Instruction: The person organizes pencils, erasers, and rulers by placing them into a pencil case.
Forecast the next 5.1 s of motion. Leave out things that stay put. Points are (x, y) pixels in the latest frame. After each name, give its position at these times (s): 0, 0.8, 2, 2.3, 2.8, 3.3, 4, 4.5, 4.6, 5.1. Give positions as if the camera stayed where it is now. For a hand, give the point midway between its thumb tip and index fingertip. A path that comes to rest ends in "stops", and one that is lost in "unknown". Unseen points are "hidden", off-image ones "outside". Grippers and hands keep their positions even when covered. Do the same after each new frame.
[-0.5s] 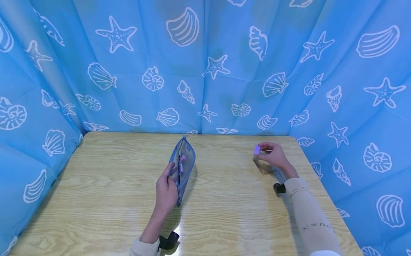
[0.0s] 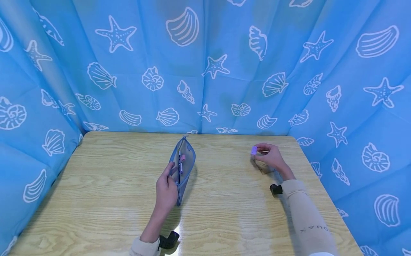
purple eraser: (254, 151) (247, 150) (227, 152) (222, 153) (213, 155) (204, 154) (192, 155) (188, 157) (187, 157) (182, 168)
right hand: (255, 150) (248, 151) (229, 153) (224, 153) (215, 154) (206, 153) (195, 156) (191, 156) (190, 156) (193, 153)

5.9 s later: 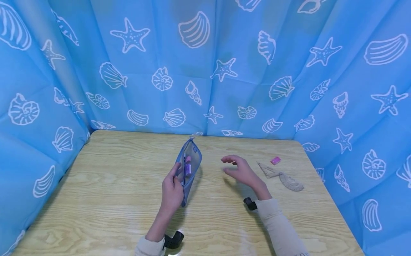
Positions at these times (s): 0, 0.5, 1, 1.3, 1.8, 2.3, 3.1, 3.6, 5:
clear triangle ruler: (268, 171) (268, 171) (268, 171) (265, 171) (264, 172) (263, 173) (261, 164) (256, 161) (238, 160)
right hand: (225, 163) (251, 168) (265, 168) (266, 170) (268, 172) (265, 172) (264, 160) (261, 153) (243, 152)

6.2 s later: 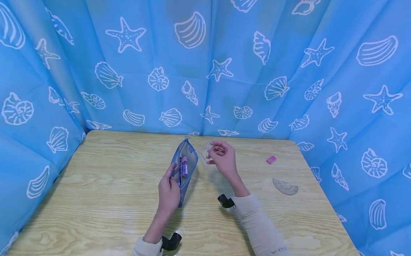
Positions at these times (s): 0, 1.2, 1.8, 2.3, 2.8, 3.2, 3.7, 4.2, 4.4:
clear triangle ruler: (207, 154) (189, 151) (186, 153) (185, 158) hidden hidden hidden hidden hidden
right hand: (212, 146) (194, 142) (193, 144) (190, 151) (189, 149) (198, 152) (222, 159) (241, 162) (249, 163)

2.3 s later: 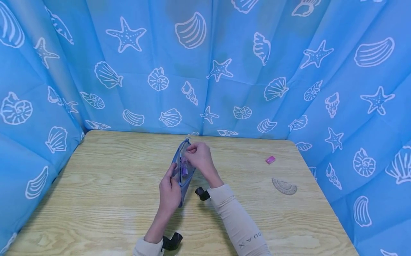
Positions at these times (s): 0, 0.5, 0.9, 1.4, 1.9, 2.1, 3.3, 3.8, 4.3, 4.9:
right hand: (190, 151) (189, 149) (198, 152) (222, 159) (241, 162) (249, 163) (276, 161) (273, 164) (271, 162) (269, 162)

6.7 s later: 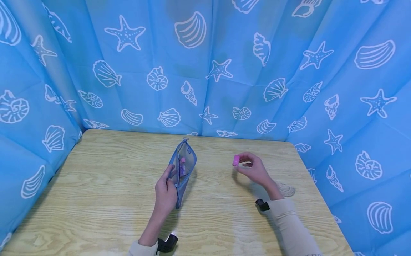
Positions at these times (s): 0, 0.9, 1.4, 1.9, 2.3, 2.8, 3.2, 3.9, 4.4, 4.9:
pink eraser: (236, 161) (211, 163) (199, 165) (189, 169) (187, 172) (182, 183) stops
right hand: (238, 160) (214, 163) (202, 165) (194, 168) (190, 170) (196, 170) (209, 171) (254, 177) (276, 180) (280, 184)

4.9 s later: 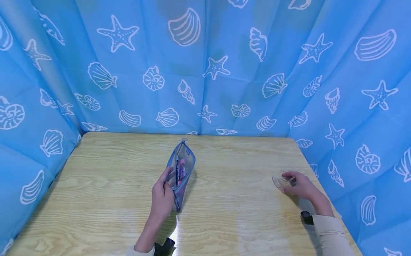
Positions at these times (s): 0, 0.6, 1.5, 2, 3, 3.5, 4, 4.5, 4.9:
clear protractor: (283, 183) (282, 184) (285, 186) (282, 186) (264, 180) (249, 178) (231, 171) (214, 164) (206, 160)
right hand: (282, 181) (282, 182) (284, 180) (281, 179) (263, 172) (250, 168) (233, 162) (219, 155) (209, 151)

